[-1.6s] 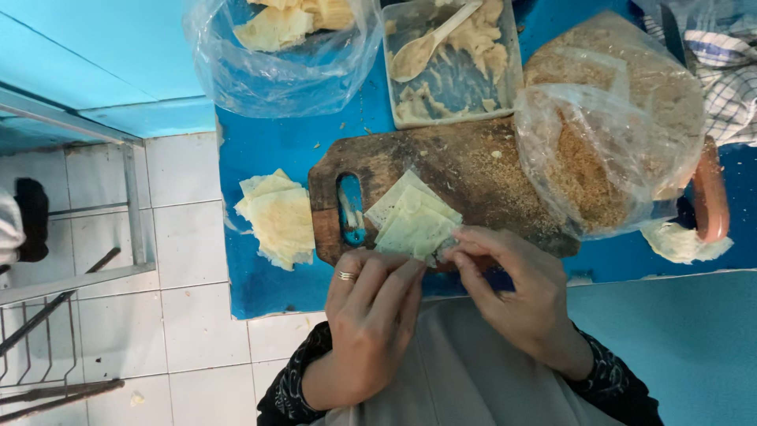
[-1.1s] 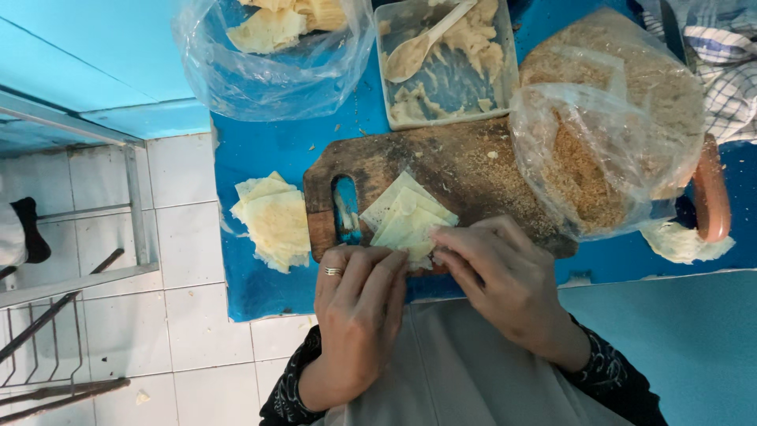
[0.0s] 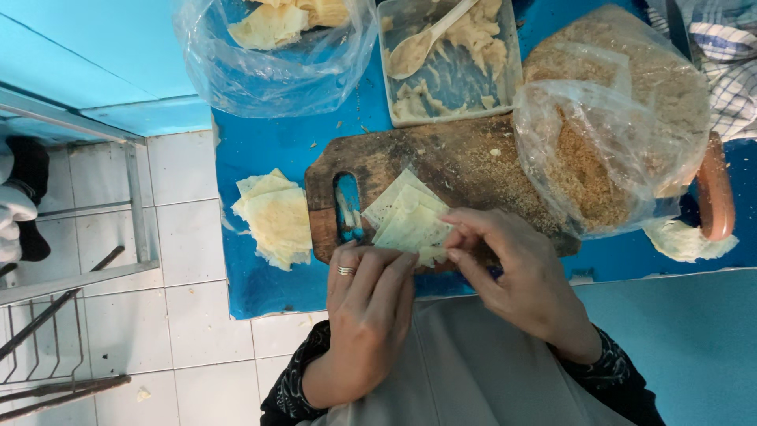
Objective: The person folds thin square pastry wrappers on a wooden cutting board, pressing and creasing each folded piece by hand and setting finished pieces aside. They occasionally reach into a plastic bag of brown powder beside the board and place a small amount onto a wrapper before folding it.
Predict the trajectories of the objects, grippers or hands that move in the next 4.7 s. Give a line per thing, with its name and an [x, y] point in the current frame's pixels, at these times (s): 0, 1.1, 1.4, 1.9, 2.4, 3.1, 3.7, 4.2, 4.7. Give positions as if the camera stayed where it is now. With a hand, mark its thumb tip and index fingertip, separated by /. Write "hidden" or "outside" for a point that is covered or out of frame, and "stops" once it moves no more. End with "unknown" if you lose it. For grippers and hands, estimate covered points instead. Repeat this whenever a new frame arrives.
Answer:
left hand: [407, 273]/[410, 253] [399, 265]/[385, 237] [374, 260]/[361, 248] [370, 256]/[358, 250] [370, 255]/[361, 249] [384, 264]/[380, 251] [393, 263]/[391, 244] [400, 262]/[400, 246] [385, 284]/[395, 243]
right hand: [451, 256]/[445, 216] [589, 201]/[576, 145] [588, 195]/[584, 163] [430, 259]/[429, 238] [432, 238]/[432, 215] [449, 250]/[461, 228] [425, 257]/[433, 237] [429, 252]/[426, 237] [441, 272]/[412, 239]

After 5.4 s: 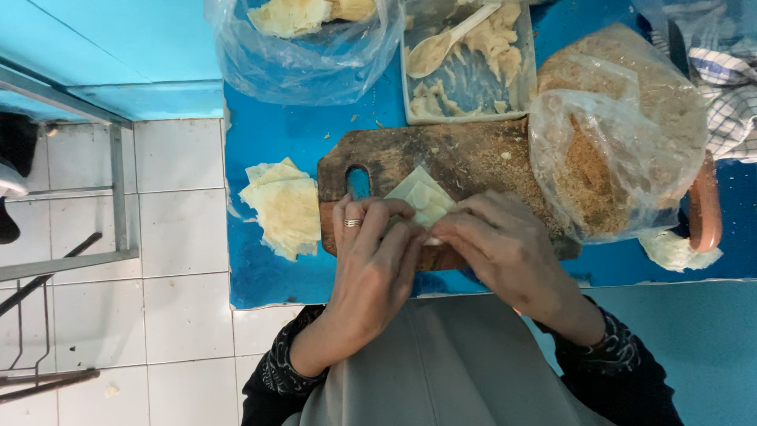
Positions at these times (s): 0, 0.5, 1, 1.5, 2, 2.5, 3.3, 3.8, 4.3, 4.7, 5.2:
thin pale yellow pastry wrapper: [429, 227] [429, 226] [428, 225] [428, 217] [427, 216] [429, 214] [425, 209] [430, 203] [424, 203] [419, 198] [427, 193]
left hand: [418, 239]/[416, 229] [417, 248]/[418, 232] [418, 241]/[420, 228] [411, 230]/[411, 217] [409, 231]/[410, 217] [408, 228]/[409, 215] [408, 223]/[409, 211] [399, 223]/[410, 206] [403, 221]/[409, 204] [399, 215]/[404, 194] [398, 220]/[408, 201]
right hand: [442, 242]/[440, 228] [436, 234]/[442, 226] [438, 238]/[436, 224] [437, 232]/[433, 219] [436, 226]/[433, 213] [454, 238]/[444, 220] [436, 226]/[430, 209] [450, 220]/[444, 191] [441, 216]/[433, 203] [427, 214]/[427, 204] [428, 188]/[429, 179]

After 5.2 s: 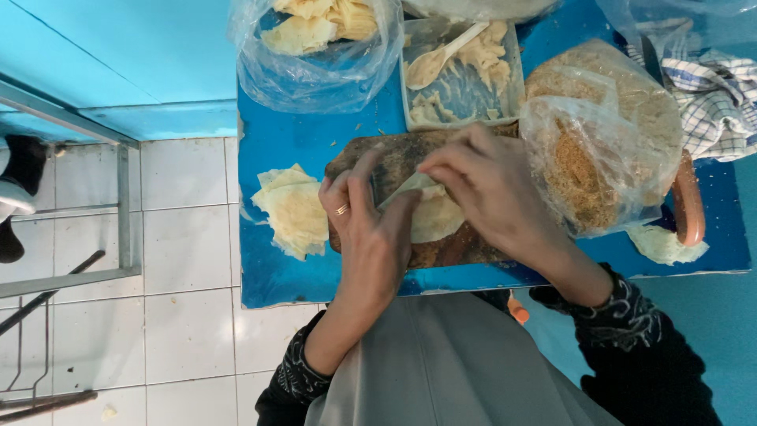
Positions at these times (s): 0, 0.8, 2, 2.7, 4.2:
thin pale yellow pastry wrapper: [428, 191] [419, 184] [460, 225] [651, 2] [556, 17]
left hand: [403, 212]/[413, 193] [398, 210]/[402, 178] [436, 238]/[439, 210] [397, 224]/[386, 205] [394, 238]/[392, 225]
right hand: [430, 181]/[431, 173] [425, 197]/[427, 174] [475, 231]/[451, 218] [666, 24]/outside [479, 214]/[488, 188]

